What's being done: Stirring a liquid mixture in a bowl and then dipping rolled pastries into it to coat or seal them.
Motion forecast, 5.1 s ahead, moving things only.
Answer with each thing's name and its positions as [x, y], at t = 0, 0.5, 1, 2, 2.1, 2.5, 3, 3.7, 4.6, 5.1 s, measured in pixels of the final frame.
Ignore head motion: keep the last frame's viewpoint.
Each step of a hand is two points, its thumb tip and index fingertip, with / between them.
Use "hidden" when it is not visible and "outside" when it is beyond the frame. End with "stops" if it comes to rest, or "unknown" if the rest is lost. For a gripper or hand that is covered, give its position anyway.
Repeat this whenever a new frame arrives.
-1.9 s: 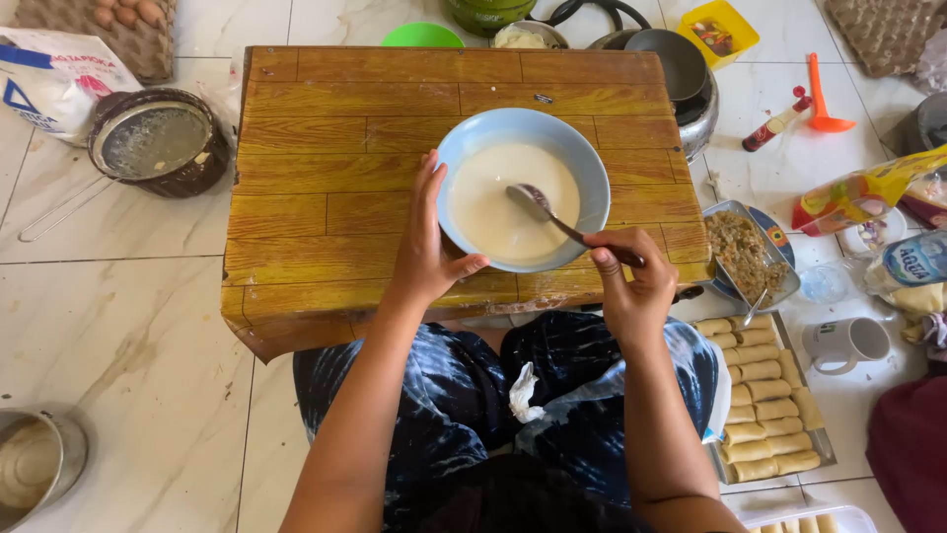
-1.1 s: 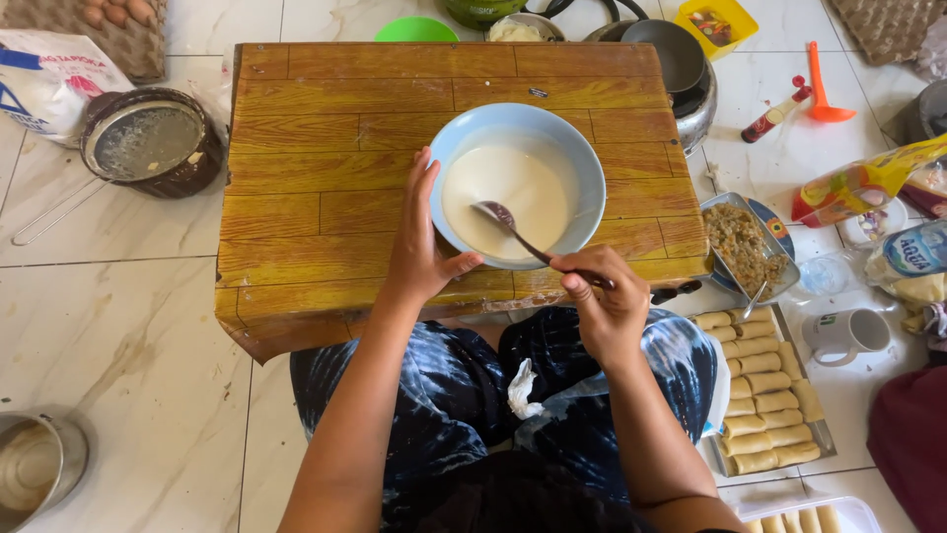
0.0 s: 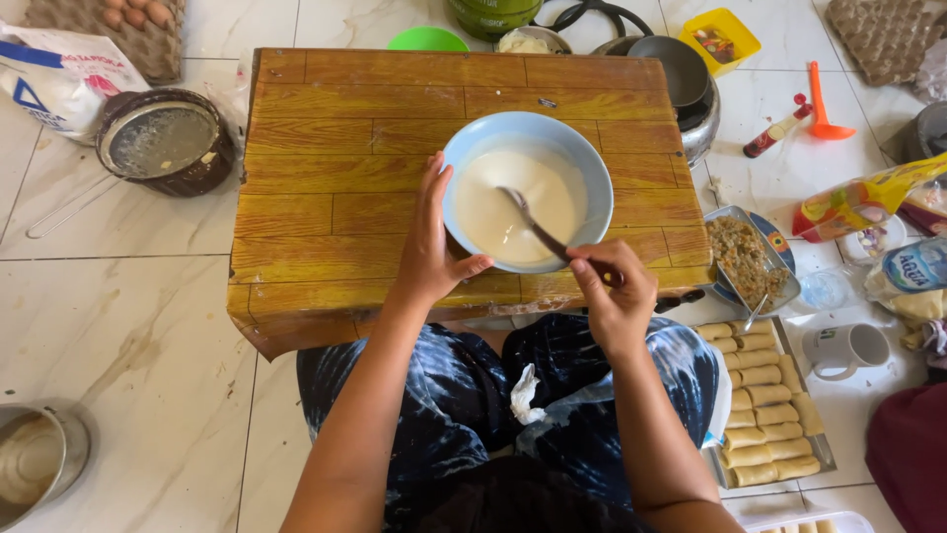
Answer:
brown ladle: [543, 235] [549, 230] [560, 222] [584, 216] [598, 211] [560, 259] [559, 249] [535, 250] [537, 246] [559, 232]
right hand: [570, 256]/[572, 252] [591, 253]/[581, 249] [576, 246]/[575, 239] [620, 241]/[612, 239] [630, 238]/[619, 236] [607, 271]/[594, 272] [605, 265]/[596, 264] [565, 271]/[562, 266] [567, 267]/[563, 265] [600, 247]/[596, 244]

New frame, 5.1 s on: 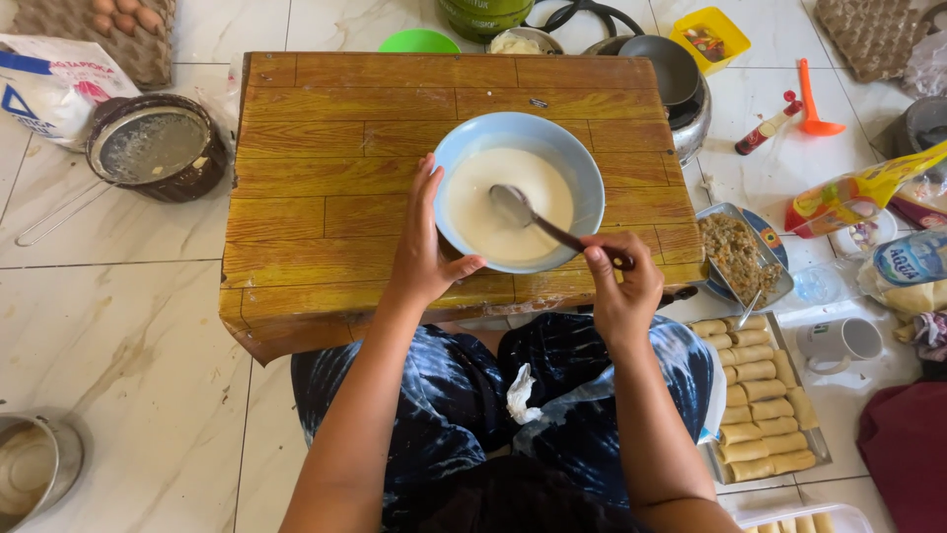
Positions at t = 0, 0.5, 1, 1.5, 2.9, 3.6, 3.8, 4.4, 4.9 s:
brown ladle: [550, 230] [520, 209] [543, 262] [515, 250] [520, 202] [514, 253] [497, 227] [544, 254] [514, 218]
right hand: [591, 243]/[587, 241] [542, 237]/[544, 229] [597, 275]/[585, 267] [552, 267]/[547, 261] [536, 213]/[536, 213] [528, 260]/[528, 260] [507, 253]/[512, 249] [552, 257]/[556, 259] [513, 250]/[524, 246]

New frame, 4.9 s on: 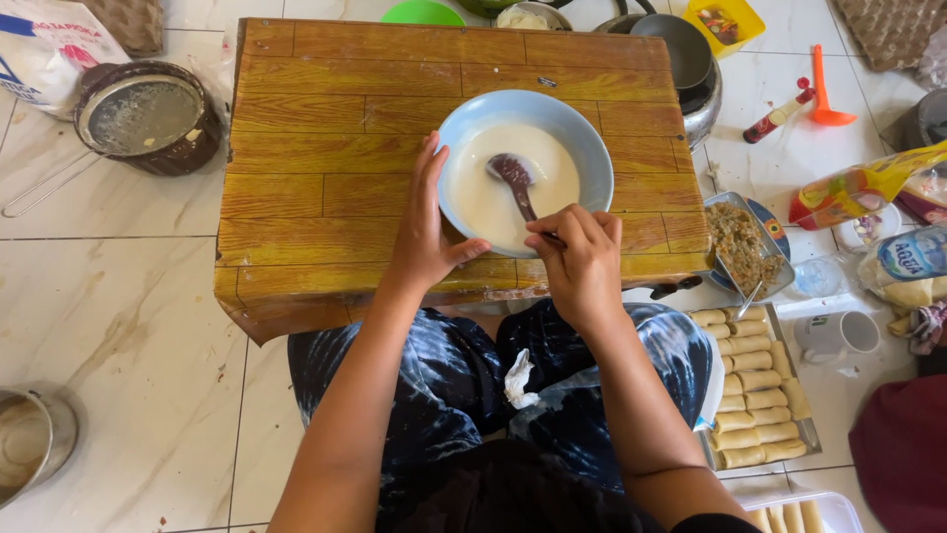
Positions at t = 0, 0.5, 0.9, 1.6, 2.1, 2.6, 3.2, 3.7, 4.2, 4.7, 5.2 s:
brown ladle: [524, 203] [548, 242] [506, 216] [510, 209] [563, 241] [539, 194] [537, 239] [578, 192] [532, 243] [538, 239] [584, 190]
right hand: [522, 236]/[534, 232] [564, 243]/[560, 248] [527, 236]/[525, 235] [534, 229]/[535, 226] [606, 249]/[602, 248] [564, 210]/[562, 208] [576, 245]/[571, 242] [611, 203]/[607, 203] [567, 257]/[566, 250] [578, 248]/[574, 245] [636, 208]/[622, 209]

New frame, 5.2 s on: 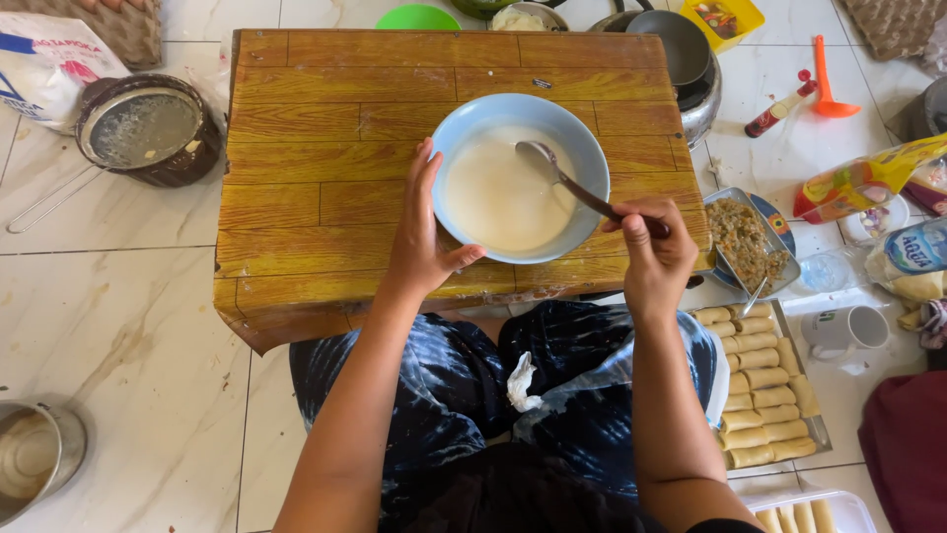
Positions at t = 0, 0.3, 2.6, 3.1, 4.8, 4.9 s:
brown ladle: [579, 191] [553, 210] [551, 229] [571, 203] [567, 220] [571, 216]
right hand: [631, 208]/[616, 210] [585, 228]/[575, 226] [585, 246]/[575, 246] [606, 230]/[592, 228] [651, 214]/[634, 222] [660, 214]/[643, 221]

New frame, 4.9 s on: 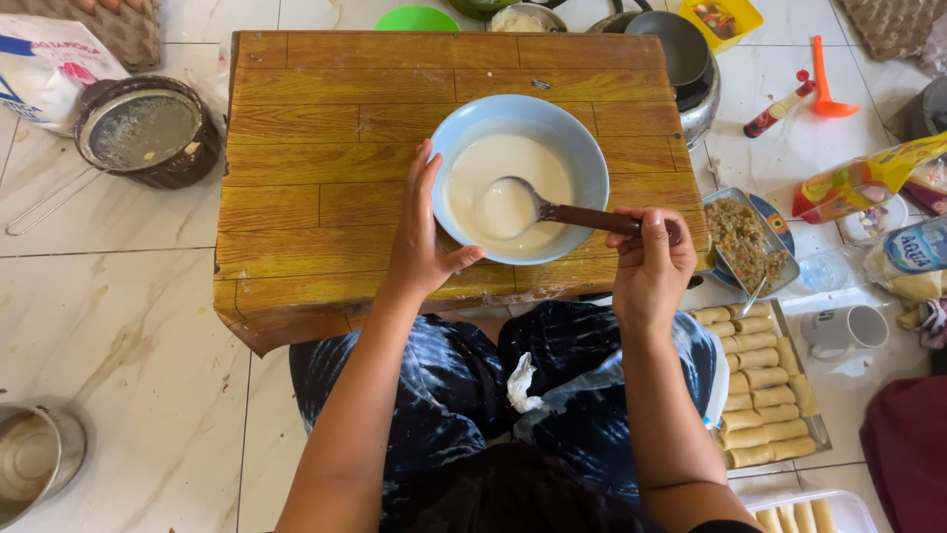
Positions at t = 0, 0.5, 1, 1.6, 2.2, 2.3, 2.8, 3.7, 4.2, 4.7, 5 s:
brown ladle: [571, 215] [572, 207] [566, 213] [582, 190] [580, 181] [579, 180] [582, 192] [515, 188] [557, 246] [510, 201] [544, 182]
right hand: [661, 212]/[643, 219] [626, 212]/[609, 221] [653, 213]/[638, 219] [672, 211]/[657, 210] [636, 192]/[622, 201] [629, 193]/[618, 201] [583, 218]/[587, 223] [549, 204]/[549, 207] [604, 251]/[605, 246] [541, 211]/[552, 211] [571, 192]/[585, 197]

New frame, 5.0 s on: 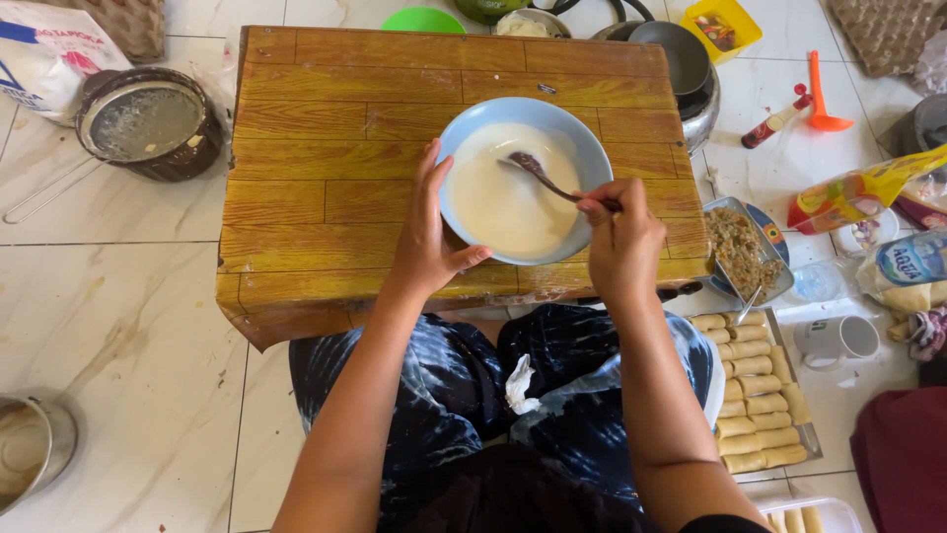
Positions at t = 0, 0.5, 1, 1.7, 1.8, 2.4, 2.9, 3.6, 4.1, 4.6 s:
brown ladle: [553, 187] [540, 255] [537, 204] [530, 258] [529, 254] [554, 197] [539, 255] [569, 225] [511, 223] [567, 250]
right hand: [580, 196]/[594, 201] [553, 269]/[569, 254] [531, 237]/[540, 234] [554, 259]/[543, 271] [552, 256]/[541, 267] [570, 208]/[563, 214] [557, 265]/[552, 267] [591, 234]/[584, 243] [522, 249]/[524, 247] [599, 251]/[588, 259]

